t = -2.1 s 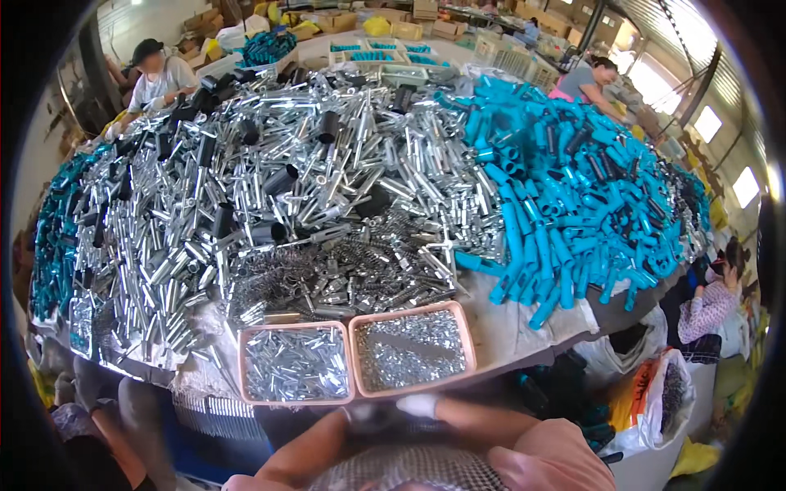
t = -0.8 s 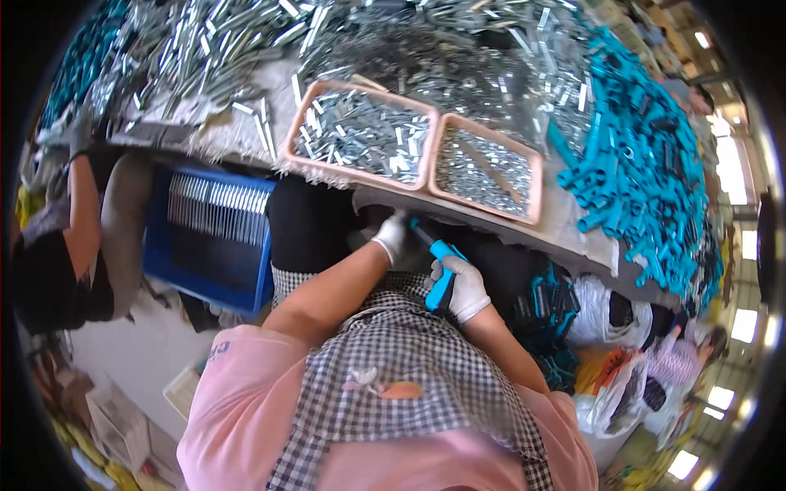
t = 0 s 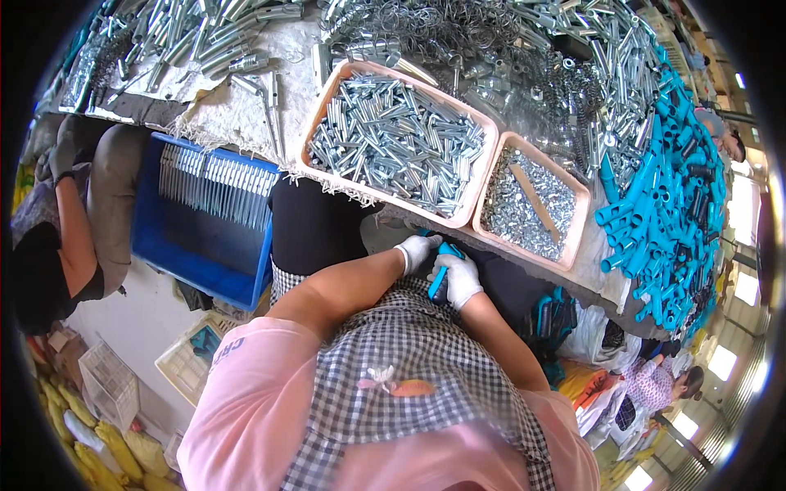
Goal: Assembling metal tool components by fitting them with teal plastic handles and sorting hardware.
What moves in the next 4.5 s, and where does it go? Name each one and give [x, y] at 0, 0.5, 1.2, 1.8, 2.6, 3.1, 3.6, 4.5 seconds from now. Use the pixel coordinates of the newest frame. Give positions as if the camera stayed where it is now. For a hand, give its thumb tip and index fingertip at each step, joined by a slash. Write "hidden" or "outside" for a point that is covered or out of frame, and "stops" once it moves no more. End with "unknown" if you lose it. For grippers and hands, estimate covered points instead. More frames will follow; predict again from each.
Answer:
left hand: [440, 237]/[448, 251] [441, 236]/[447, 251] [417, 252]/[412, 244] [413, 251]/[406, 242] [375, 232]/[370, 232] [406, 239]/[407, 229] [393, 228]/[400, 209] [400, 245]/[398, 234]

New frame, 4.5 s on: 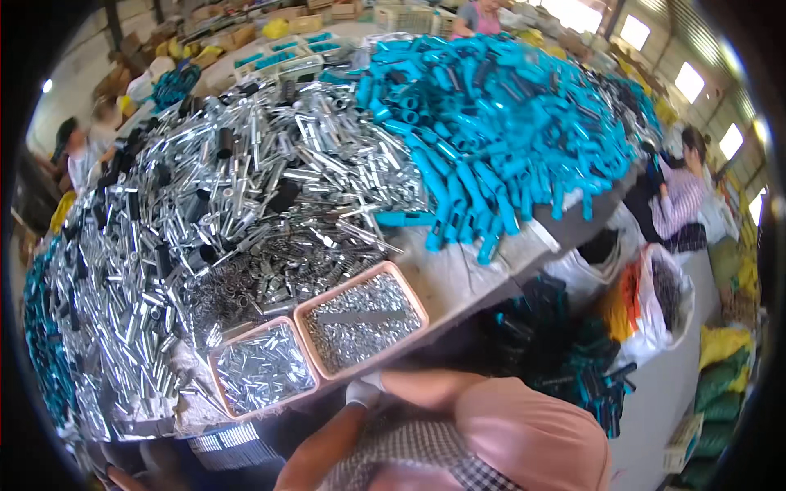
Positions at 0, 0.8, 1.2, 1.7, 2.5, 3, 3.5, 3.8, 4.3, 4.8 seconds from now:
teal and black assembled tool: hidden hidden hidden hidden hidden hidden [371, 370] [409, 417] [591, 385] [573, 397]
left hand: [388, 391]/[381, 385] [387, 386]/[379, 382] [390, 378]/[384, 377] [379, 383]/[377, 385] [377, 386]/[373, 386] [381, 384]/[372, 380] [372, 390]/[380, 390] [346, 365]/[352, 372] [424, 391]/[427, 389] [401, 405]/[407, 401]
right hand: [356, 397]/[355, 392] [379, 377]/[377, 374] [380, 376]/[378, 373] [356, 400]/[354, 396] [358, 385]/[355, 376] [353, 379]/[353, 369] [367, 386]/[369, 383] [436, 438]/[425, 425] [613, 409]/[610, 384] [597, 416]/[594, 402]

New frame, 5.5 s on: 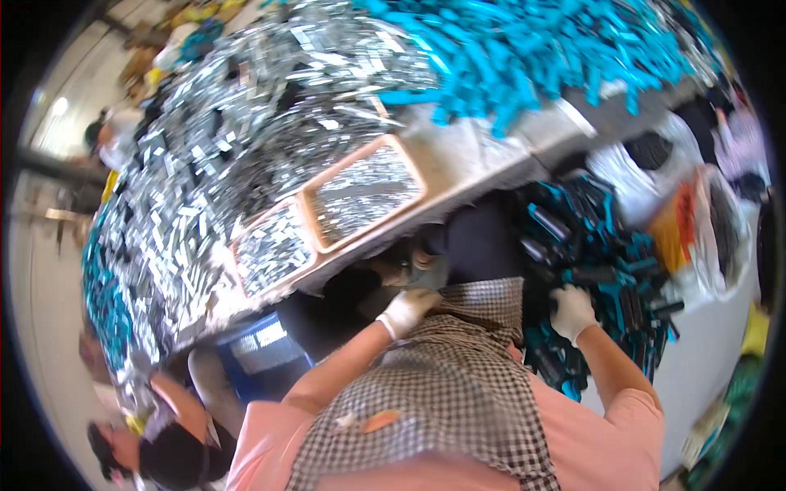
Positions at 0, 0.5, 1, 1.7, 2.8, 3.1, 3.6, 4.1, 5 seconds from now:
slim metal shaft: hidden hidden hidden [352, 118] [346, 275] [366, 264] [406, 281] [430, 237] [409, 299]
shiny metal sleeve tube: hidden hidden hidden hidden [265, 254] [317, 249] [390, 270] [415, 201] [381, 306]
left hand: [429, 309]/[437, 301] [397, 305]/[404, 295] [366, 279]/[376, 269] [216, 281]/[209, 279] [263, 271]/[237, 245] [315, 260]/[291, 228] [319, 218]/[314, 177] [309, 170]/[298, 159] [381, 329]/[377, 296]
right hand: [558, 313]/[553, 297] [546, 291]/[546, 280] [385, 110]/[392, 89] [360, 145]/[342, 98] [351, 292]/[347, 277] [369, 276]/[361, 263] [393, 312]/[379, 262] [424, 203]/[402, 208] [418, 299]/[396, 292]

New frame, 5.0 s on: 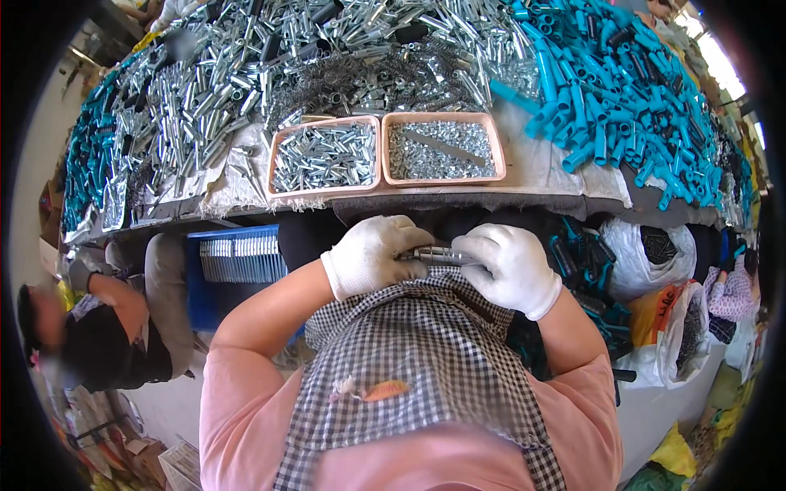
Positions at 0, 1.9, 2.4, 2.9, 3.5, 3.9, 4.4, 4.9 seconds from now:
slim metal shaft: [467, 259] [417, 262] [420, 266] [429, 275] [437, 273] stops
shiny metal sleeve tube: [432, 255] [388, 258] [386, 255] [394, 264] [403, 259] stops
thin metal plunger rod: hidden hidden [238, 238] [328, 238] [359, 243] [343, 235] [363, 240] [362, 239]
left hand: [418, 278]/[429, 245] [233, 255]/[233, 257] [241, 241]/[243, 240] [307, 225]/[298, 207] [334, 227]/[341, 223] [307, 213]/[315, 214] [345, 226]/[356, 225] [342, 223]/[354, 222]
right hand: [472, 263]/[460, 247] [403, 275]/[407, 255] [402, 275]/[409, 254] [413, 284]/[420, 265] [423, 281]/[430, 259] stops

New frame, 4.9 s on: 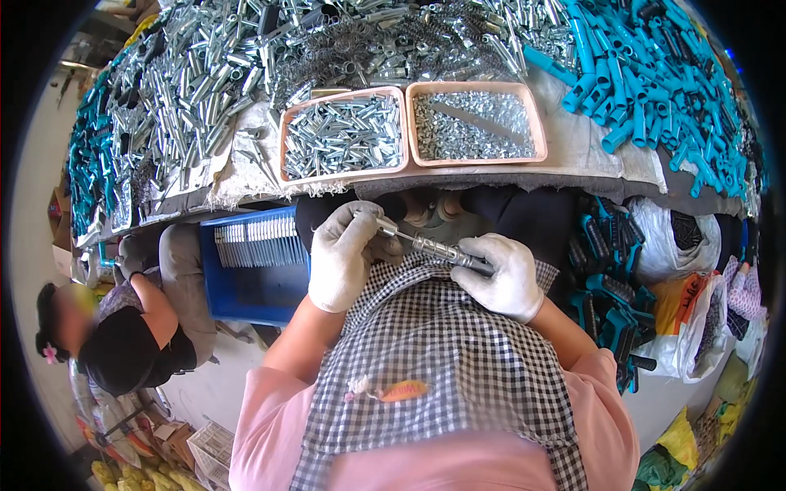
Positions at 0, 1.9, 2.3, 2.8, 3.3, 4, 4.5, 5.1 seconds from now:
slim metal shaft: [474, 263] [477, 271] [478, 266] [476, 264] [483, 261] [544, 244] [535, 248] [545, 263]
shiny metal sleeve tube: [436, 248] [440, 259] [441, 251] [440, 251] [448, 246] [515, 221] [508, 223] [515, 234]
thin metal plunger rod: [391, 230] [415, 250] [418, 241] [416, 239] [426, 235] hidden hidden hidden
teal plastic handle housing: [551, 68] [551, 68] [551, 68] [551, 68] [551, 68] [564, 75] [552, 64] [528, 43]
left hand: [368, 213]/[381, 210] [406, 243]/[418, 242] [411, 235]/[425, 236] [410, 232]/[428, 239] [420, 226]/[435, 230] [549, 77]/[559, 59] [548, 82]/[557, 74] [524, 55]/[535, 10]
right hand: [458, 274]/[465, 247] [461, 279]/[466, 257] [460, 272]/[468, 252] [461, 275]/[469, 249] [466, 271]/[474, 247] [527, 252]/[535, 230] [517, 254]/[524, 229] [525, 270]/[536, 248]

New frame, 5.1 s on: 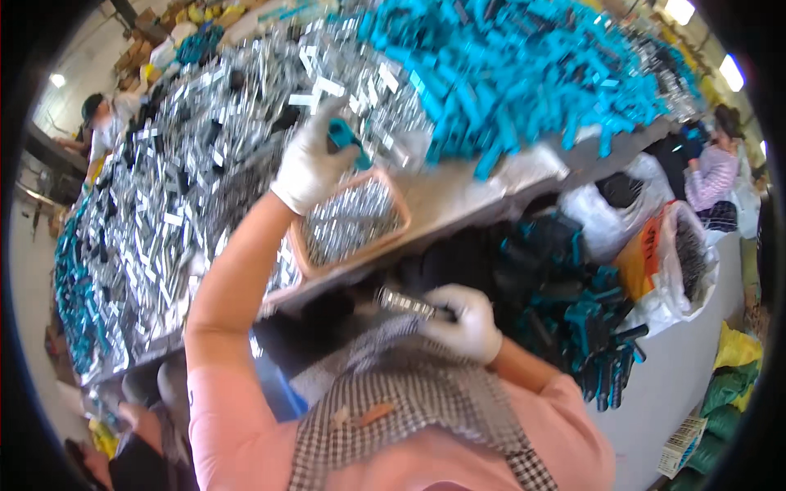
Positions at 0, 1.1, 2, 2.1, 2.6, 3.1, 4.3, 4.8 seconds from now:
slim metal shaft: [438, 313] [384, 344] hidden hidden hidden hidden hidden hidden
teal plastic handle housing: [348, 141] [338, 352] [344, 334] [345, 331] [350, 313] [358, 328] [368, 354] [363, 312]
left hand: [350, 153]/[342, 108] [326, 366]/[324, 345] [338, 348]/[332, 331] [335, 346]/[337, 320] [270, 274]/[276, 262] [345, 339]/[334, 329] [358, 369]/[349, 347] [341, 299]/[340, 260]
right hand: [421, 326]/[426, 304] [373, 369]/[370, 338] [350, 357]/[347, 326] [350, 350]/[348, 324] [365, 334]/[377, 319] [366, 346]/[365, 325] [374, 369]/[378, 347] [384, 333]/[370, 301]

